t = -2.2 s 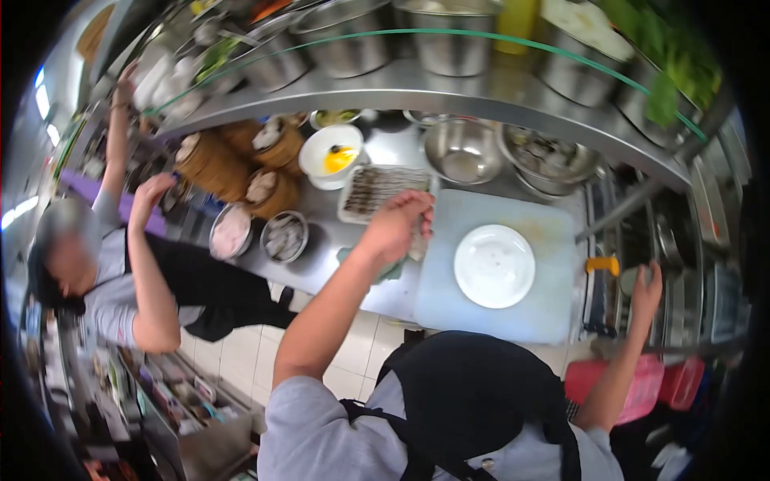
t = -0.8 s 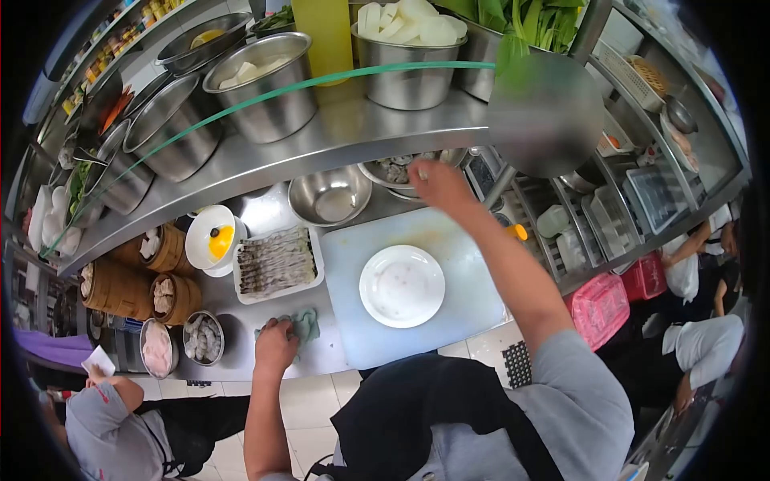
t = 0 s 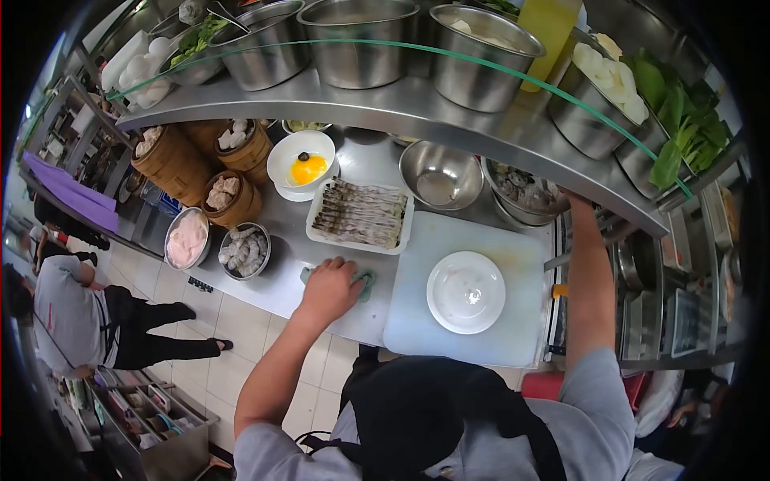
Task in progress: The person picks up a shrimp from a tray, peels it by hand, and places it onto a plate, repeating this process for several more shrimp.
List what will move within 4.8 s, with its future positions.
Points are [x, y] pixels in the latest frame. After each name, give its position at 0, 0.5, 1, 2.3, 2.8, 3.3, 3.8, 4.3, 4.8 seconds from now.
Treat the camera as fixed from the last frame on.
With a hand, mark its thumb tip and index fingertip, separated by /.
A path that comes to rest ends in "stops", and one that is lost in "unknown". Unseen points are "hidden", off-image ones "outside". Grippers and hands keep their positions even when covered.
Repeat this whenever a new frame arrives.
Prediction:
raw shrimp with dark tail: hidden [461, 281] [471, 297] [465, 298] [470, 294] [468, 294] [468, 294] [465, 294] [460, 291]
left hand: [355, 284]/[354, 273] [470, 259]/[477, 268] [473, 302]/[475, 291] [466, 302]/[468, 296] [464, 300]/[470, 290] [464, 300]/[466, 296] [463, 302]/[465, 299] [458, 298]/[466, 288] [458, 296]/[462, 288]
right hand: [558, 173]/[563, 173] [471, 291]/[474, 281] [480, 308]/[481, 303] [474, 302]/[474, 303] [473, 301]/[474, 302] [470, 300]/[469, 300] [470, 304]/[472, 305] [475, 304]/[474, 298] [465, 297]/[465, 296]

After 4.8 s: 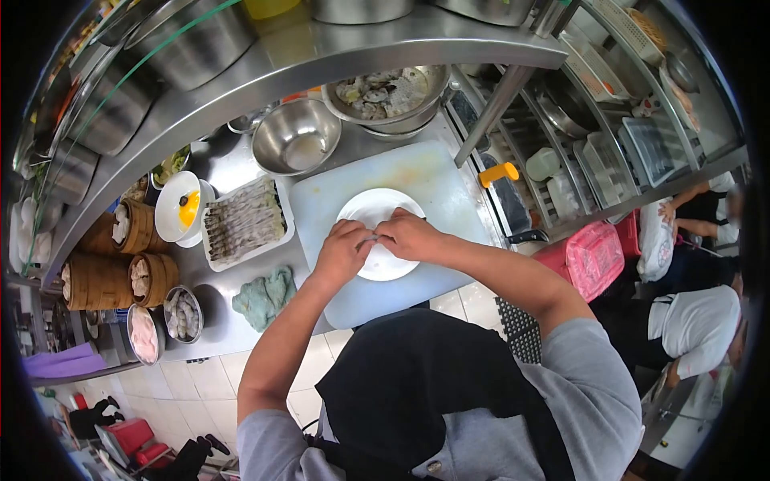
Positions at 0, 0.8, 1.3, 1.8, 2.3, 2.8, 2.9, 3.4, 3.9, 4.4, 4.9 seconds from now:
left hand: [371, 244]/[371, 234] [383, 239]/[383, 235] [390, 240]/[388, 232] [363, 247]/[364, 232] [363, 244]/[364, 236] [363, 242]/[365, 233] [368, 240]/[368, 232] [373, 241]/[373, 232] [384, 243]/[383, 239] [364, 246]/[364, 229] [362, 241]/[361, 237]
right hand: [381, 241]/[382, 239] [394, 236]/[394, 239] [398, 240]/[395, 234] [395, 236]/[391, 228] [372, 240]/[373, 237] [377, 238]/[377, 234] [378, 240]/[379, 235] [384, 240]/[387, 233] [392, 238]/[393, 240] [381, 238]/[381, 232] [372, 237]/[374, 240]

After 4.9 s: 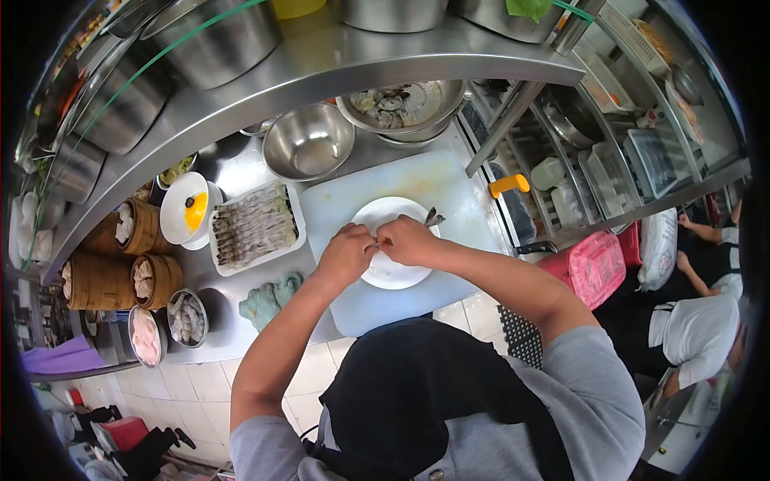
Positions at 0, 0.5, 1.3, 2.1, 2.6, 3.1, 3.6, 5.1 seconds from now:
raw shrimp with dark tail: [377, 245] [378, 244] [389, 242] [395, 242] [402, 240] [401, 241] [243, 200] hidden
left hand: [374, 250]/[373, 246] [373, 248]/[373, 249] [383, 245]/[384, 238] [394, 246]/[393, 238] [400, 247]/[400, 245] [374, 252]/[373, 243] [221, 210]/[220, 202] [361, 99]/[356, 91]
right hand: [384, 246]/[386, 249] [383, 246]/[383, 246] [395, 243]/[395, 238] [410, 245]/[410, 243] [408, 244]/[407, 244] [424, 242]/[428, 239] [267, 194]/[273, 192] [444, 273]/[441, 261]

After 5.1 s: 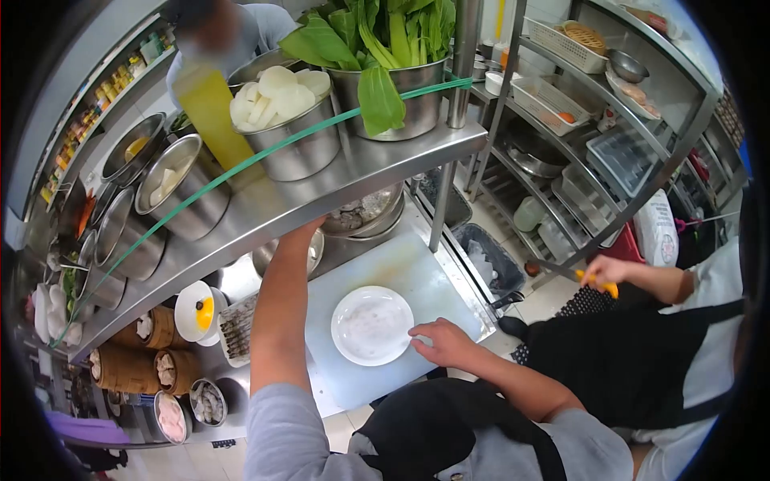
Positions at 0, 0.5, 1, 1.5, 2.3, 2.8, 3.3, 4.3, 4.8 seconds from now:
raw shrimp with dark tail: hidden [338, 311] [367, 333] [375, 330] [376, 332] [379, 331] [362, 337] [370, 334] [375, 333]
left hand: [324, 204]/[319, 197] [325, 303]/[337, 297] [363, 343]/[361, 330] [373, 339]/[372, 328] [378, 336]/[375, 330] [379, 338]/[377, 331] [364, 342]/[361, 334] [368, 340]/[368, 330] [372, 338]/[372, 332]
right hand: [415, 345]/[411, 335] [362, 318]/[357, 298] [385, 337]/[390, 334] [383, 333]/[383, 329] [386, 330]/[388, 330] [389, 332]/[390, 332] [373, 339]/[369, 333] [383, 334]/[382, 331] [384, 334]/[386, 333]

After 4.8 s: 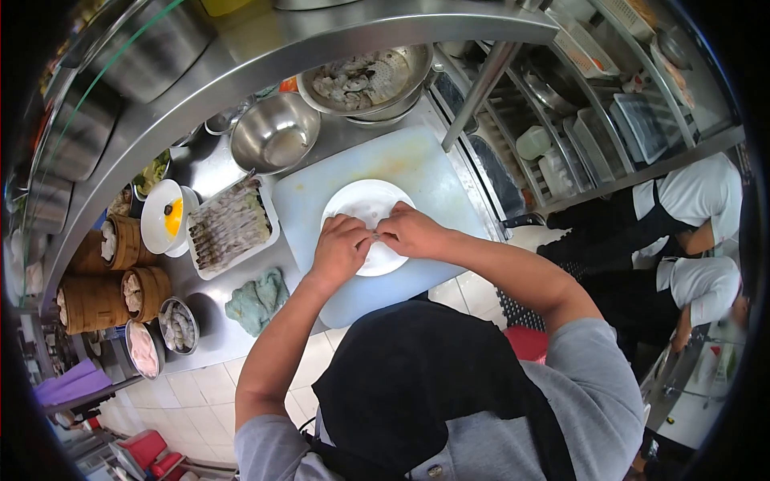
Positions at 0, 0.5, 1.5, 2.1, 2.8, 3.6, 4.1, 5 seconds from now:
raw shrimp with dark tail: [374, 237] [370, 233] [358, 235] [368, 233] [378, 229] [346, 223] [215, 208] [224, 195]
left hand: [370, 243]/[371, 236] [355, 248]/[354, 229] [355, 242]/[355, 239] [365, 240]/[365, 232] [374, 236]/[374, 226] [322, 240]/[322, 226] [195, 221]/[189, 213] [202, 185]/[196, 175]
right hand: [385, 239]/[385, 238] [389, 232]/[383, 222] [364, 238]/[364, 239] [374, 237]/[377, 235] [394, 230]/[393, 229] [375, 222]/[378, 218] [237, 203]/[242, 198] [250, 206]/[254, 199]

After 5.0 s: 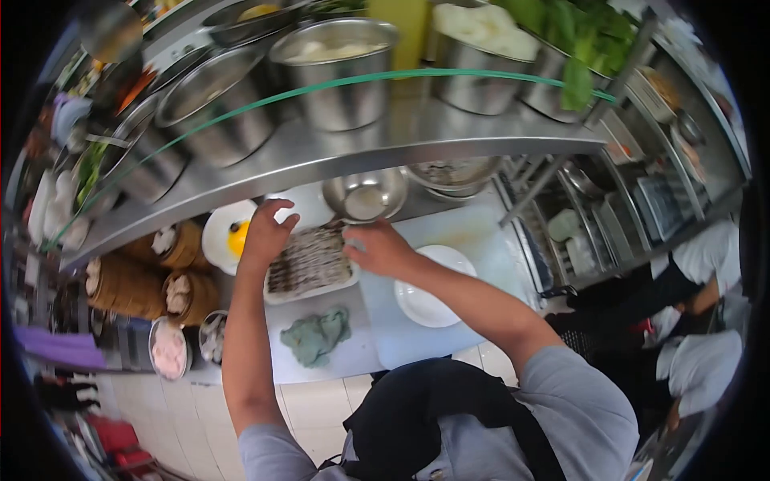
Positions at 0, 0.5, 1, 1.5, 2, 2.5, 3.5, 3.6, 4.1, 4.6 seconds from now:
raw shrimp with dark tail: hidden hidden [467, 193] [444, 281] [439, 288] [437, 289] [434, 286] [434, 287] [433, 285] [428, 284]
left hand: [297, 216]/[291, 205] [452, 163]/[442, 144] [461, 179]/[462, 179] [442, 292]/[440, 284] [436, 296]/[438, 286] [439, 294]/[439, 285] [428, 295]/[429, 283] [427, 295]/[429, 283] [427, 291]/[427, 278] [425, 288]/[424, 283]
right hand: [347, 247]/[350, 242] [494, 307]/[493, 298] [501, 242]/[503, 215] [458, 291]/[464, 292] [447, 293]/[446, 291] [451, 290]/[449, 289] [439, 292]/[434, 285] [438, 292]/[435, 285] [436, 291]/[435, 285] [431, 289]/[434, 286]

